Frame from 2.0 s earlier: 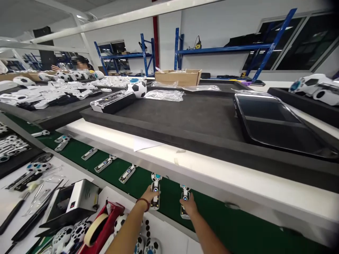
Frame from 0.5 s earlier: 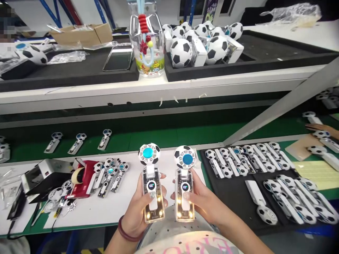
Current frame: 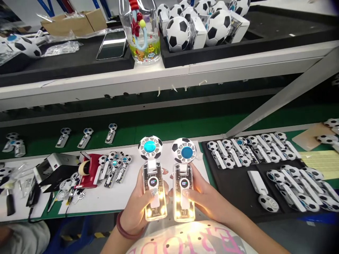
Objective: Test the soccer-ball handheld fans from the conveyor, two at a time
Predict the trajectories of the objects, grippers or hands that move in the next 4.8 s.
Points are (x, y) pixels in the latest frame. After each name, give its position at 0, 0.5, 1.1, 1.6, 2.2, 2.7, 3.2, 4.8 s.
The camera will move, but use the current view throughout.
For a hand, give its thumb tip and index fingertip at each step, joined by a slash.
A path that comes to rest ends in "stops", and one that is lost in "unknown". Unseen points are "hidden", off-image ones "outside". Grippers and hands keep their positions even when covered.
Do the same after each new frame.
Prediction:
soccer-ball handheld fan: (153, 179) (157, 179) (157, 182) (156, 184) (104, 188) (99, 172) (96, 160) (182, 121)
soccer-ball handheld fan: (184, 179) (185, 178) (186, 177) (186, 177) (237, 176) (226, 163) (220, 156) (213, 122)
soccer-ball handheld fan: (111, 133) (111, 133) (111, 133) (111, 133) (111, 133) (111, 133) (111, 133) (152, 132)
left hand: (160, 189)/(160, 171) (160, 187)/(161, 170) (163, 196)/(162, 173) (161, 200)/(160, 171) (100, 196)/(118, 168) unknown
right hand: (184, 187)/(181, 157) (186, 187)/(183, 156) (187, 193)/(182, 157) (185, 196)/(183, 156) (247, 193)/(225, 166) unknown

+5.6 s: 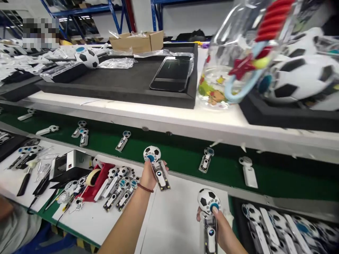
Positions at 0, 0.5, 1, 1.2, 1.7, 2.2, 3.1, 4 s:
soccer-ball handheld fan: (157, 168) (175, 253) hidden hidden hidden hidden hidden hidden
soccer-ball handheld fan: (210, 221) outside outside outside outside outside outside outside
left hand: (150, 157)/(161, 162) (173, 233)/(171, 216) outside outside outside outside outside outside
right hand: (212, 205)/(201, 209) (226, 251)/(215, 242) outside outside outside outside outside outside

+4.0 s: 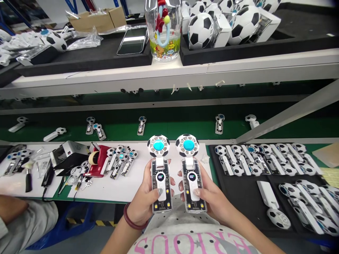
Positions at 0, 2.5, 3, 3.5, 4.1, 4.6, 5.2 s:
soccer-ball handheld fan: (160, 174) (151, 127) (153, 117) stops
soccer-ball handheld fan: (191, 173) (185, 128) stops
soccer-ball handheld fan: (141, 126) (141, 126) (141, 126) (137, 102) (152, 106) (179, 174) (180, 169)
soccer-ball handheld fan: (100, 131) (100, 131) (111, 112) (105, 101) (104, 124) (147, 177) (150, 173)
left hand: (166, 186)/(161, 160) (149, 130)/(150, 131) (123, 130)/(120, 130) (131, 127)/(133, 129) (123, 140)/(138, 141) (155, 177)/(158, 175) (157, 176)/(146, 157)
right hand: (193, 188)/(190, 159) (193, 131)/(193, 133) (165, 128)/(168, 127) (161, 123)/(162, 124) (185, 124)/(177, 130) (183, 172)/(180, 175) (181, 176)/(177, 160)

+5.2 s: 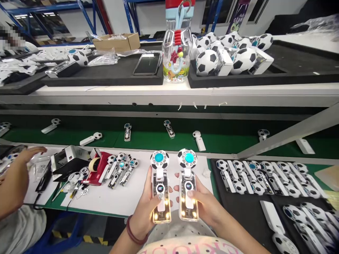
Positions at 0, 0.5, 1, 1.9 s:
soccer-ball handheld fan: (188, 185) (198, 189) (194, 192) (194, 192)
right hand: (187, 191)/(182, 174) (192, 197)/(186, 174) (191, 200)/(185, 174) (193, 206)/(185, 175)

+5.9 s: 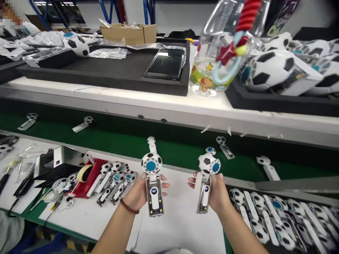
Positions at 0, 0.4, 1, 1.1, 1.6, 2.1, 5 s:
soccer-ball handheld fan: (206, 183) (209, 226) outside outside outside outside (230, 249)
soccer-ball handheld fan: (154, 184) (164, 219) (169, 250) outside outside outside (137, 219)
left hand: (150, 174)/(160, 174) (160, 199)/(169, 208) outside/(176, 241) outside/(180, 250) outside outside (135, 223)/(138, 220)
right hand: (219, 172)/(201, 171) (214, 205)/(205, 207) outside/(216, 243) outside/(214, 246) outside outside/(218, 246) (224, 234)/(223, 234)

